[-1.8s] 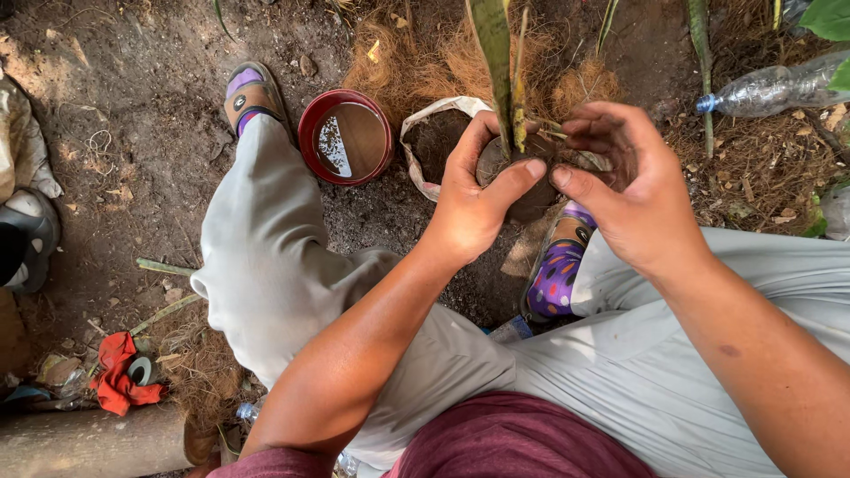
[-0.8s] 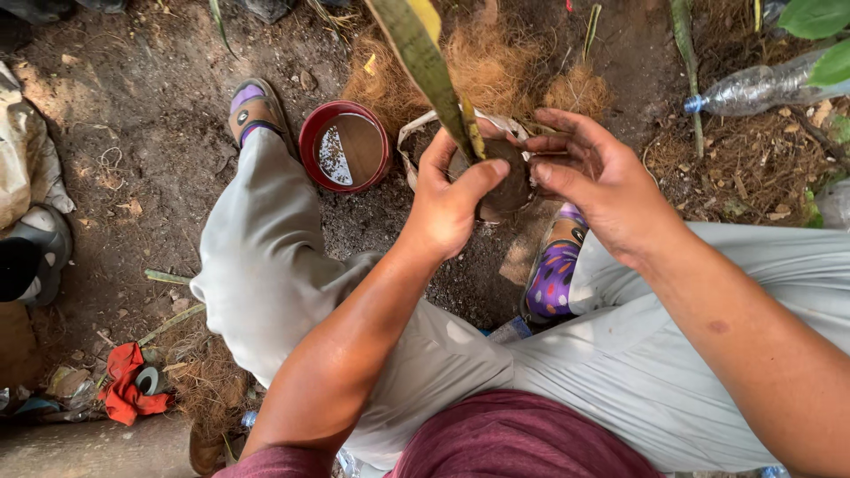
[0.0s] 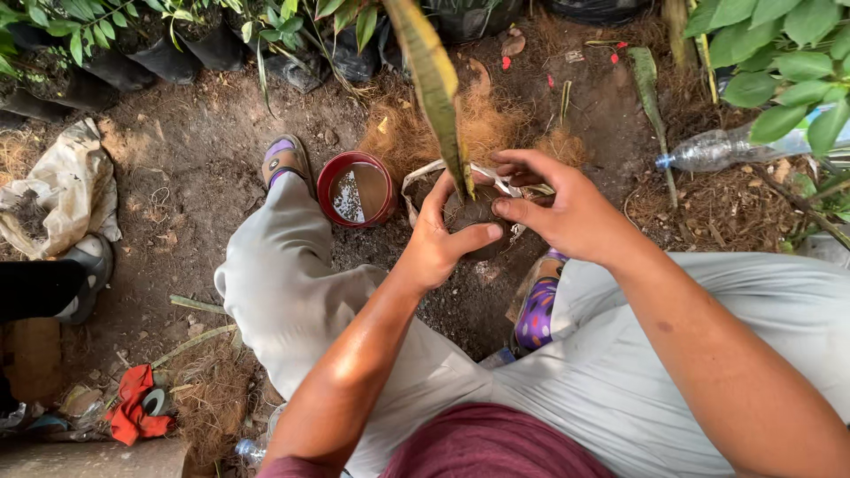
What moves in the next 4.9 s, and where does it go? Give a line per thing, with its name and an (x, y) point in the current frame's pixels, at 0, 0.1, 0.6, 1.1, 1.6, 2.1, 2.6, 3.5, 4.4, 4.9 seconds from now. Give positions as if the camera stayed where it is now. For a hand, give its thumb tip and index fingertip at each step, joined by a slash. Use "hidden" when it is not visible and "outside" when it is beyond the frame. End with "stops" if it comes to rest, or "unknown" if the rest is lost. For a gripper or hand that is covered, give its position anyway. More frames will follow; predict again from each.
snake plant in a round soil ball: (474, 216) (480, 223) (500, 231) (534, 199) (512, 185) (485, 175) (460, 183) (479, 191) (470, 193) (483, 197)
left hand: (496, 230)/(488, 178) (479, 218)/(481, 176) (464, 202)/(479, 183) (565, 206)/(529, 170) (532, 175)/(511, 136) (470, 170)/(446, 148) (471, 172)/(453, 151) (434, 168)/(469, 140) (434, 177)/(462, 163) (428, 171)/(472, 167)
right hand: (498, 210)/(495, 159) (502, 207)/(496, 161) (548, 182)/(528, 153) (616, 139)/(606, 118) (588, 125)/(576, 106) (544, 91)/(509, 90) (495, 104)/(478, 105) (532, 117)/(516, 105) (467, 211)/(478, 127) (481, 252)/(503, 174)

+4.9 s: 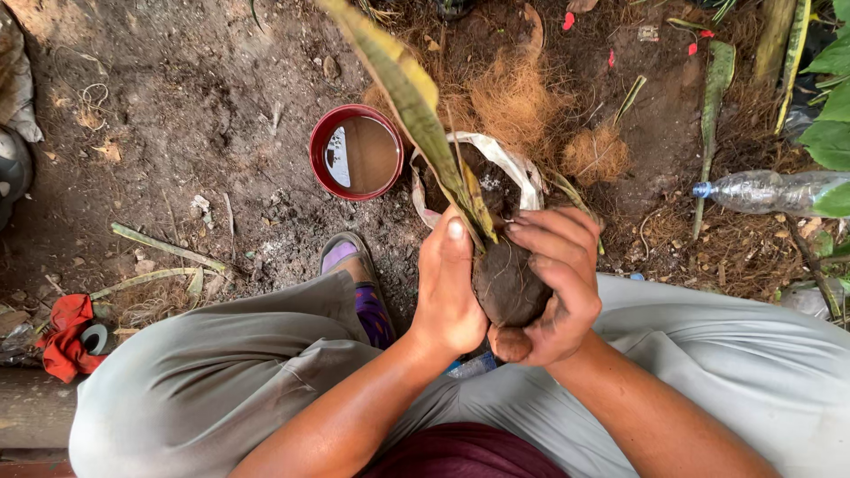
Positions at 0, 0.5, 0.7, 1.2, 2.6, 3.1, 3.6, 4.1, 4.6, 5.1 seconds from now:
snake plant in a round soil ball: (509, 276) (515, 254) (514, 252) (526, 234) (526, 230) (525, 232) (533, 239) (525, 215) stops
left hand: (450, 231)/(498, 218) (473, 210)/(504, 212) (477, 220)/(494, 198) (529, 250)/(512, 185) (514, 235)/(510, 188) (514, 239)/(507, 192) (529, 256)/(508, 195) (542, 253)/(496, 175) (529, 255)/(504, 174) (528, 253)/(507, 187)
right hand: (496, 349)/(540, 260) (523, 312)/(584, 205) (539, 298)/(542, 191) (592, 231)/(565, 165) (590, 200)/(596, 153) (594, 207)/(571, 161) (603, 233)/(591, 168) (621, 190)/(606, 159) (560, 253)/(574, 183) (547, 268)/(583, 176)

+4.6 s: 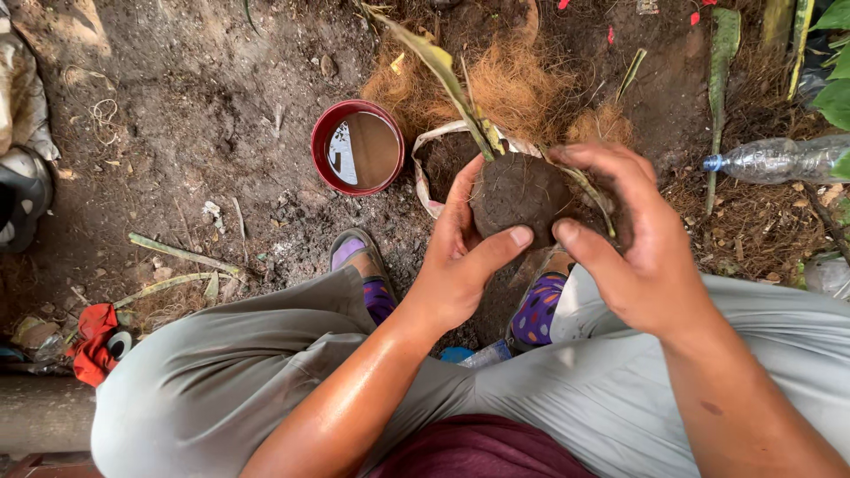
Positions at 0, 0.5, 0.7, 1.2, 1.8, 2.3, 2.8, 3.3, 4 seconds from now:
snake plant in a round soil ball: (519, 198) (521, 198) (523, 199) (520, 199) (513, 192) (511, 193) (502, 186) (502, 190) (510, 198)
left hand: (527, 234)/(500, 153) (527, 232)/(503, 166) (521, 241)/(494, 158) (508, 225)/(487, 156) (512, 235)/(475, 148) (496, 220)/(473, 146) (486, 205)/(466, 138) (479, 220)/(465, 146) (497, 226)/(465, 146)
right hand: (559, 230)/(571, 155) (547, 246)/(581, 149) (550, 252)/(578, 160) (548, 252)/(581, 147) (540, 238)/(572, 156) (530, 243)/(558, 163) (526, 238)/(554, 174) (527, 236)/(549, 183) (527, 238)/(558, 179)

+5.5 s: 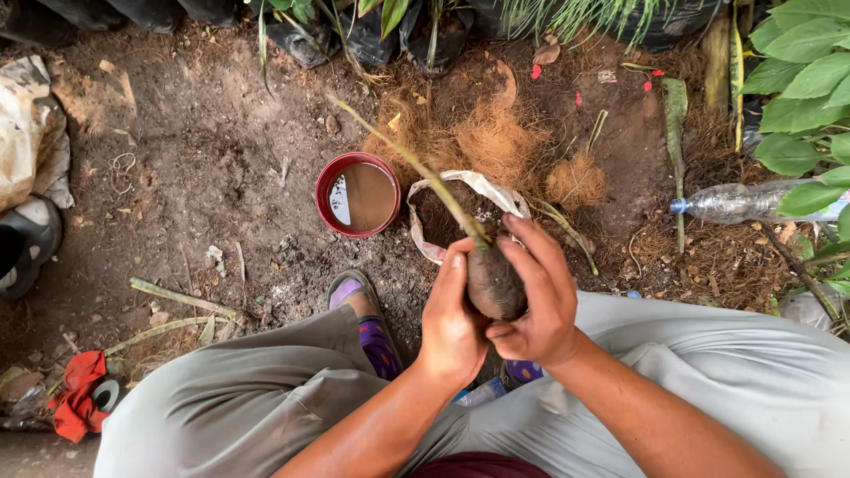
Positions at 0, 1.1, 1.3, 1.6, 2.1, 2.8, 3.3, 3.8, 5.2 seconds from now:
left hand: (456, 258)/(483, 242) (476, 259)/(509, 233) (470, 247)/(509, 228) (453, 252)/(490, 240) (457, 241)/(508, 252) (441, 241)/(482, 236) (427, 235)/(502, 229) (429, 226)/(473, 224) (446, 235)/(478, 238)
right hand: (494, 330)/(509, 243) (491, 318)/(492, 252) (494, 303)/(489, 243) (500, 302)/(501, 231) (491, 342)/(497, 257) (510, 323)/(494, 225) (503, 317)/(515, 232) (473, 308)/(495, 223) (484, 327)/(484, 244)

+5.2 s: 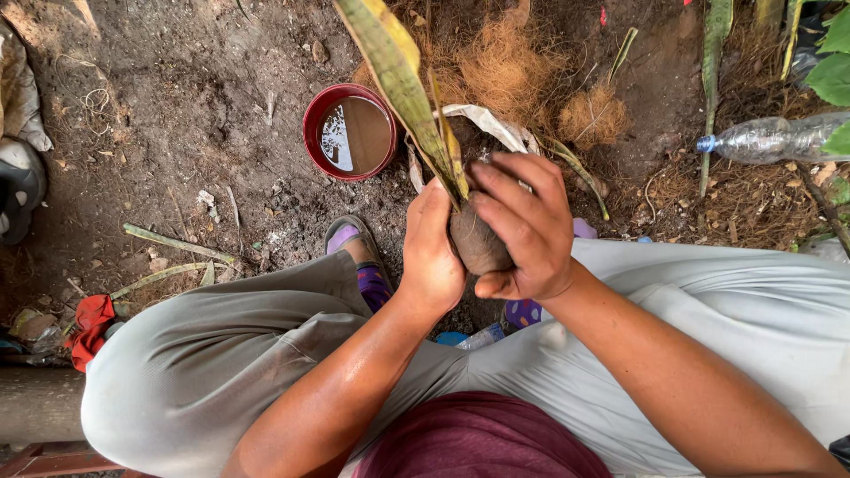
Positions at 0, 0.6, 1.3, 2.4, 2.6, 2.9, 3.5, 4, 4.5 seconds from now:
snake plant in a round soil ball: (482, 234) (498, 227) (497, 229) (496, 228) (508, 212) (508, 221) (500, 231) (473, 199) (467, 190)
left hand: (438, 187)/(475, 189) (428, 178)/(475, 145) (435, 188)/(493, 179) (477, 179)/(511, 179) (478, 181)/(510, 169) (483, 177)/(505, 171) (472, 183)/(484, 184) (422, 159)/(466, 154) (469, 175)/(452, 144)
right hand: (479, 295)/(480, 199) (494, 282)/(503, 179) (505, 303)/(499, 193) (490, 291)/(488, 165) (533, 263)/(533, 131) (612, 196)/(620, 95) (533, 162)/(563, 125) (484, 225)/(494, 195) (477, 223)/(508, 166)

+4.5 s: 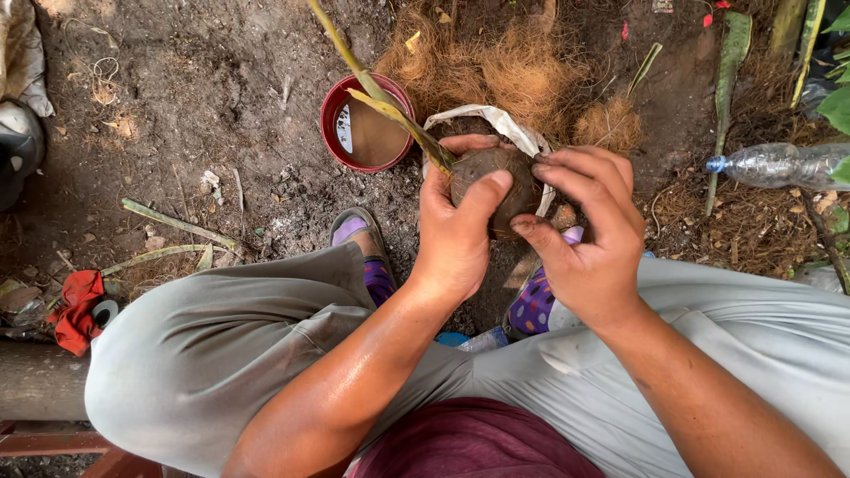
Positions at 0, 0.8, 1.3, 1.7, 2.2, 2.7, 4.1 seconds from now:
snake plant in a round soil ball: (495, 190) (504, 204) (526, 213) (554, 209) (541, 215) (545, 219) (523, 205)
left hand: (498, 175)/(482, 144) (515, 194)/(511, 162) (492, 157)/(534, 162) (502, 156)/(577, 141) (493, 142)/(576, 137) (500, 163)/(520, 134) (469, 139)/(529, 152)
right hand: (504, 223)/(541, 168) (493, 253)/(535, 178) (506, 269)/(549, 174) (556, 196)/(579, 170) (526, 217)/(548, 175) (531, 211)/(555, 181) (550, 243)/(529, 167)

